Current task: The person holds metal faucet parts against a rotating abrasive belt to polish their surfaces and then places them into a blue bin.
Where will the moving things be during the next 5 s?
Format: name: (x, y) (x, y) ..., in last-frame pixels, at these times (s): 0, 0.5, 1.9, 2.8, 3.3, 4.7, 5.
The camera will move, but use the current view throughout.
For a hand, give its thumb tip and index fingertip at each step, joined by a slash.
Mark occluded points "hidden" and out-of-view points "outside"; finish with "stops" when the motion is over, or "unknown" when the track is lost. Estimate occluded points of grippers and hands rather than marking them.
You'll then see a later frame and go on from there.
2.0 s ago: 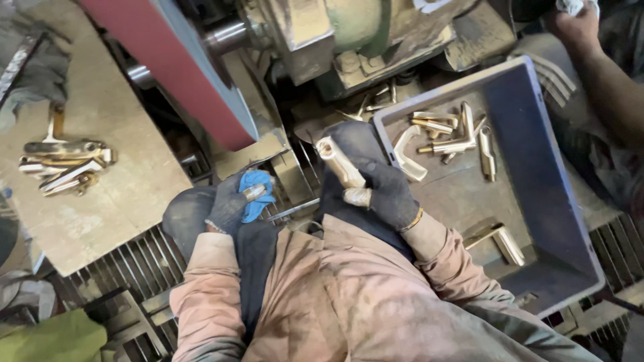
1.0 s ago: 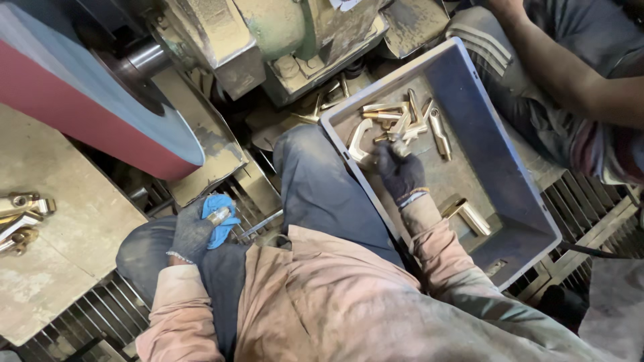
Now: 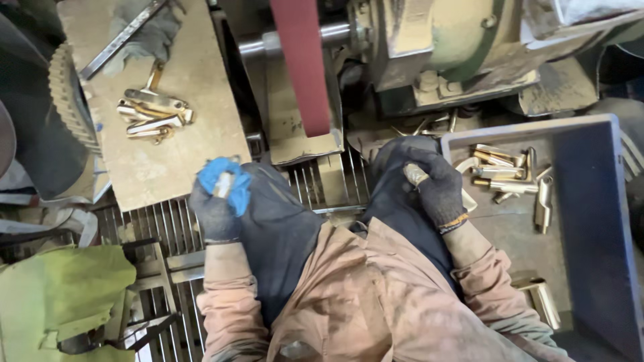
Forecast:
blue cloth: (225, 183) (223, 197) (196, 141) (200, 146) (197, 198) (307, 215) (309, 223)
brass faucet spout: (155, 125) (155, 125) (174, 128) (196, 147) (207, 176) (330, 218) (330, 218)
left hand: (227, 174)/(226, 165) (242, 195)/(220, 185) (202, 136)/(198, 129) (205, 138)/(202, 135) (192, 189)/(194, 179) (313, 209)/(320, 196) (318, 225)/(327, 201)
right hand: (407, 168)/(410, 152) (403, 169)/(406, 154) (403, 166)/(406, 151) (404, 165)/(407, 150) (395, 182)/(395, 164) (348, 249)/(330, 238) (352, 224)/(339, 226)

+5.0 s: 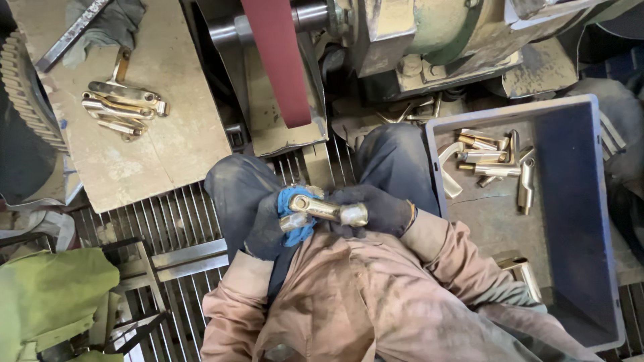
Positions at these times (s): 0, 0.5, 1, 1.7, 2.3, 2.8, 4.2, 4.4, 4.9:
blue cloth: (296, 214) (295, 203) (292, 156) (296, 156) (300, 156) (301, 155) (299, 154) (301, 156) (294, 154)
brass faucet spout: (317, 208) (321, 197) (308, 145) (310, 148) (314, 147) (316, 142) (323, 131) (319, 129) (318, 125)
left hand: (306, 216)/(313, 191) (309, 205)/(313, 183) (302, 146)/(301, 139) (306, 140)/(306, 141) (304, 140)/(308, 141) (303, 139)/(306, 138) (303, 135)/(306, 130) (306, 134)/(312, 134) (298, 138)/(301, 133)
right hand: (340, 213)/(327, 216) (323, 220)/(318, 202) (309, 165)/(311, 151) (305, 175)/(296, 170) (319, 173)/(314, 166) (325, 166)/(324, 153) (346, 131)/(338, 121) (344, 125)/(338, 120) (334, 125)/(333, 109)

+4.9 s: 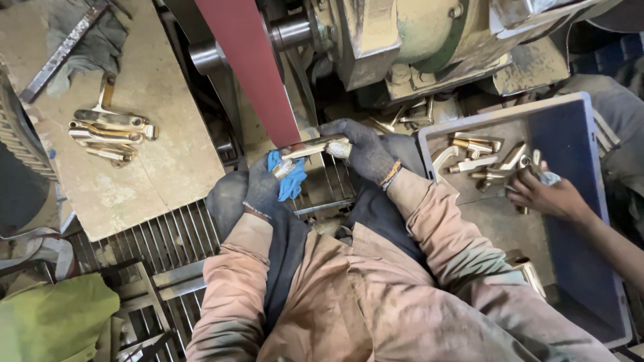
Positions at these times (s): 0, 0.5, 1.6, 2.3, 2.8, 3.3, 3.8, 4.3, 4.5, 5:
blue cloth: (288, 176) (289, 177) (280, 180) (279, 180) (280, 182) (291, 222) (292, 213) (278, 195) (278, 183) (284, 188)
brass faucet spout: (311, 147) (309, 148) (297, 152) (296, 152) (297, 151) (320, 181) (320, 173) (306, 165) (300, 153) (299, 156)
left hand: (291, 160)/(294, 154) (290, 157)/(295, 157) (281, 165)/(280, 154) (278, 166)/(278, 156) (274, 158)/(280, 161) (291, 209)/(299, 198) (296, 203)/(298, 188) (268, 174)/(279, 166) (272, 163)/(281, 156) (271, 161)/(286, 158)
right hand: (326, 147)/(324, 131) (325, 136)/(325, 141) (316, 149)/(316, 135) (319, 146)/(314, 135) (312, 131)/(310, 140) (339, 174)/(329, 154) (344, 166)/(328, 148) (327, 160)/(319, 155) (328, 143)/(324, 148) (323, 149)/(323, 152)

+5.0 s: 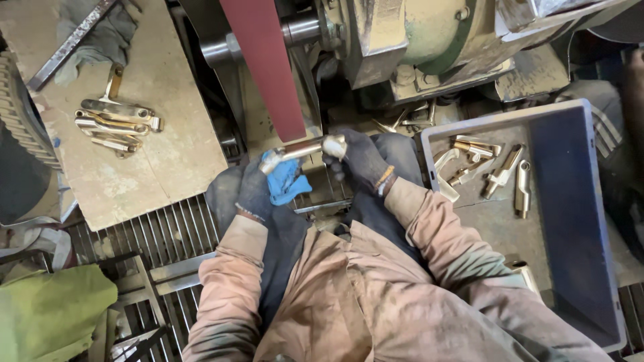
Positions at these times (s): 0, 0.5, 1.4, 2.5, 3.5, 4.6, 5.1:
blue cloth: (286, 180) (309, 216) (297, 204) (301, 170) (296, 176) (293, 179) (288, 178)
brass faucet spout: (301, 149) (341, 173) (326, 176) (315, 139) (309, 142) (305, 146) (296, 145)
left hand: (273, 153)/(288, 151) (316, 202)/(321, 192) (302, 193)/(300, 174) (301, 147)/(307, 147) (293, 155)/(294, 147) (289, 153)/(291, 152) (283, 158)/(285, 149)
right hand: (325, 142)/(325, 146) (348, 163)/(328, 163) (347, 185)/(340, 167) (336, 126)/(336, 133) (332, 136)/(328, 125) (320, 127)/(319, 134) (321, 139)/(318, 132)

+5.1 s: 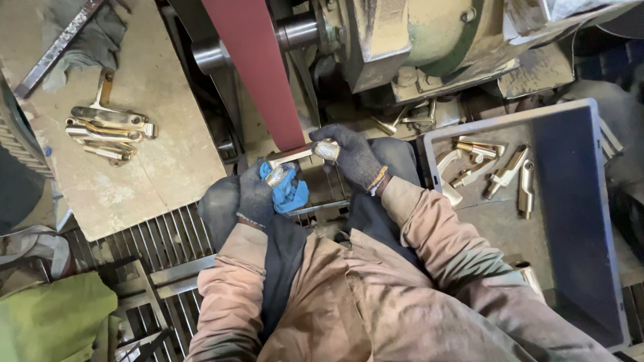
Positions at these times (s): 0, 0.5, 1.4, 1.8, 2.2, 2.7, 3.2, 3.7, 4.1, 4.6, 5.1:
blue cloth: (287, 189) (285, 190) (279, 210) (279, 212) (286, 204) (288, 203) (291, 207) (292, 210) (288, 203) stops
brass faucet spout: (295, 155) (296, 154) (295, 189) (296, 190) (303, 185) (305, 184) (309, 184) (311, 188) (374, 185) (508, 172) (486, 169)
left hand: (282, 169)/(284, 160) (278, 165)/(282, 162) (273, 193)/(277, 175) (273, 195)/(278, 176) (283, 189)/(287, 167) (283, 182)/(286, 169) (283, 182)/(288, 169) (291, 192)/(294, 176) (289, 192)/(293, 178) (280, 187)/(285, 177) (282, 183)/(287, 172)
right hand: (320, 149)/(317, 141) (316, 141)/(316, 150) (318, 221)/(306, 204) (318, 222)/(306, 203) (325, 218)/(313, 201) (331, 215)/(316, 197) (333, 204)/(321, 189) (332, 192)/(315, 194) (394, 208)/(386, 197) (517, 186)/(502, 180) (489, 180)/(481, 170)

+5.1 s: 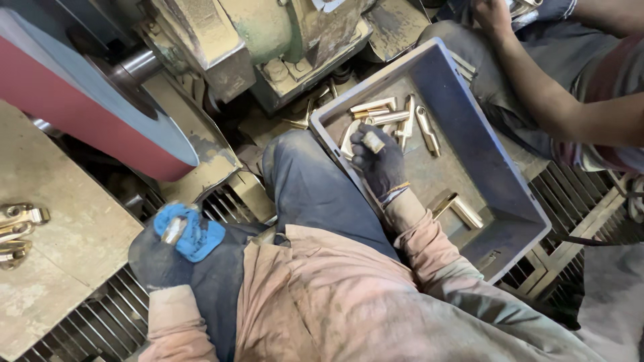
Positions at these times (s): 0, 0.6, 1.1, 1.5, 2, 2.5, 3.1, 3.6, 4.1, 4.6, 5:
blue cloth: (191, 232) (135, 304) (89, 298) (8, 282) (44, 271) (84, 268) (101, 252) (49, 302) (144, 289) (201, 254) (217, 251)
short brass faucet part: (10, 252) (10, 252) (10, 252) outside (16, 283) (63, 276) (75, 264) (67, 276) (174, 257) (233, 228) (236, 226)
left hand: (179, 219)/(180, 206) (156, 291)/(119, 297) (101, 288)/(83, 289) (21, 276)/outside (58, 268)/(37, 266) (96, 266)/(83, 263) (115, 256)/(92, 248) (49, 298)/(41, 275) (106, 287)/(138, 262) (192, 246)/(202, 224) (221, 246)/(216, 221)
right hand: (370, 134)/(361, 127) (256, 209)/(248, 195) (258, 206)/(250, 194) (261, 202)/(254, 186) (257, 203)/(250, 189) (261, 207)/(254, 191) (262, 202)/(257, 189) (263, 202)/(257, 186) (242, 234)/(227, 211) (247, 223)/(244, 238) (245, 228)/(239, 241)

